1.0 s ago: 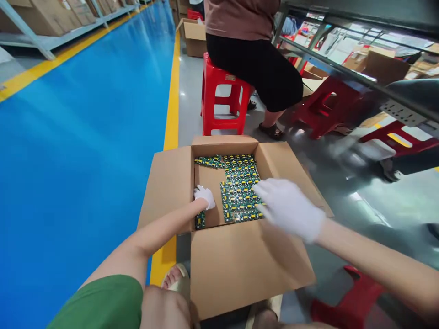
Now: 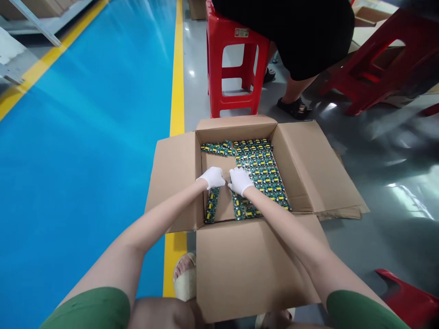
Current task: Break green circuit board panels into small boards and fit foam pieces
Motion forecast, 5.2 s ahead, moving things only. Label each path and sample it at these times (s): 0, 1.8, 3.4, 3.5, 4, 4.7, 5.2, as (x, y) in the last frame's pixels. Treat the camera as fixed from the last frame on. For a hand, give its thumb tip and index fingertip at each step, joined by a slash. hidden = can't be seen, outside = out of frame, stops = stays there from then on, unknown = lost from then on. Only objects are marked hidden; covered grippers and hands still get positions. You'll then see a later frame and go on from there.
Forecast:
stack of long green circuit board panels: (213, 199) (223, 182) (298, 231) (293, 230) (291, 227) (294, 225) (282, 219)
left hand: (222, 183)/(222, 181) (214, 151)/(215, 156) (288, 252)/(304, 212) unknown
right hand: (229, 184)/(231, 175) (219, 187)/(226, 178) (319, 243)/(323, 220) (317, 245)/(319, 220) (319, 254)/(327, 214) (327, 255)/(328, 225) (328, 255)/(337, 228)

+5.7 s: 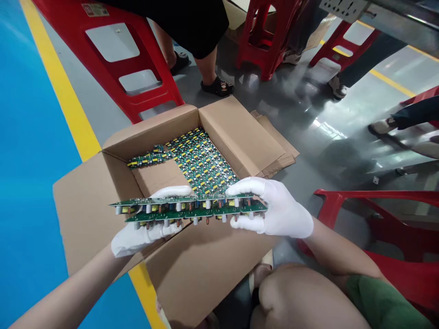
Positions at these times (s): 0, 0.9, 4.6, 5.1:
stack of long green circuit board panels: (191, 209) (209, 202) hidden hidden
stack of long green circuit board panels: hidden hidden (170, 190) (179, 196)
left hand: (179, 217)/(185, 188) (190, 229)/(194, 188) (157, 177)/(153, 173) (173, 179)/(172, 172)
right hand: (232, 221)/(229, 195) (237, 210)/(231, 188) unknown

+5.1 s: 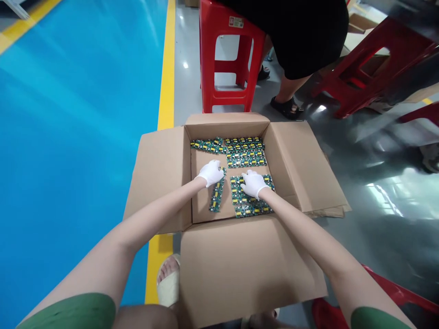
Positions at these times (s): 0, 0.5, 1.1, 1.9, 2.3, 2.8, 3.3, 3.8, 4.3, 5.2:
stack of long green circuit board panels: (218, 190) (218, 191) (217, 187) (215, 186) (243, 191) (268, 204) (266, 212) (263, 213) (264, 216) (263, 250)
left hand: (221, 172)/(221, 165) (232, 186)/(226, 174) (224, 187)/(216, 185) (222, 188)/(216, 179) (255, 195)/(251, 179) (281, 221)/(276, 187) (285, 234)/(280, 199) (284, 231)/(280, 190) (274, 214)/(279, 184) (294, 249)/(281, 217)
right hand: (242, 184)/(242, 176) (243, 170)/(240, 162) (246, 171)/(246, 166) (258, 182)/(256, 176) (238, 234)/(236, 213) (254, 241)/(248, 228) (253, 255)/(253, 245) (254, 267)/(251, 248) (255, 274)/(252, 254) (319, 242)/(306, 209)

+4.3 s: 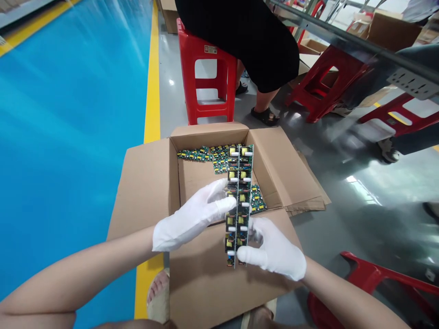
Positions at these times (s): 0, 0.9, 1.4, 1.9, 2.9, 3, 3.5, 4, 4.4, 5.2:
stack of long green circuit board panels: (239, 207) (237, 233) (245, 242) (246, 246) (233, 205) (230, 200) (232, 193) (231, 194) (228, 198) (227, 198)
left hand: (242, 200)/(249, 178) (259, 226)/(252, 205) (263, 240)/(263, 212) (267, 256)/(265, 229) (250, 198)/(245, 186) (246, 196)/(242, 184) (236, 177)/(242, 180) (241, 188)/(240, 181) (238, 188)/(238, 183) (237, 190)/(237, 185)
right hand: (233, 257)/(233, 244) (279, 219)/(268, 194) (270, 227)/(256, 219) unknown

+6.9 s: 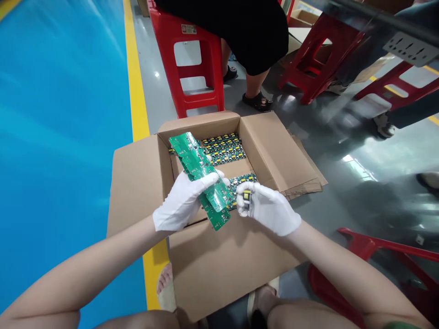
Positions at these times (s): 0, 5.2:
left hand: (222, 172)/(216, 167) (188, 173)/(188, 174)

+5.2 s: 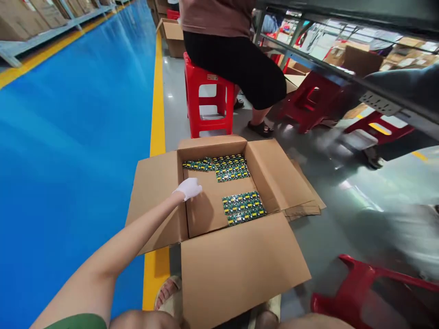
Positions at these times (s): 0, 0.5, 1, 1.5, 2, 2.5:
short green circuit board strip: (204, 166) (202, 166) (209, 196) (208, 196) (210, 196) (232, 199)
short green circuit board strip: (191, 164) (191, 164) (191, 164) (199, 169) (205, 196) (232, 194)
left hand: (201, 186)/(200, 187) (199, 171)/(202, 163) (212, 190)/(206, 186) (203, 175)/(198, 171) (210, 203)/(209, 194) (225, 198)/(229, 189)

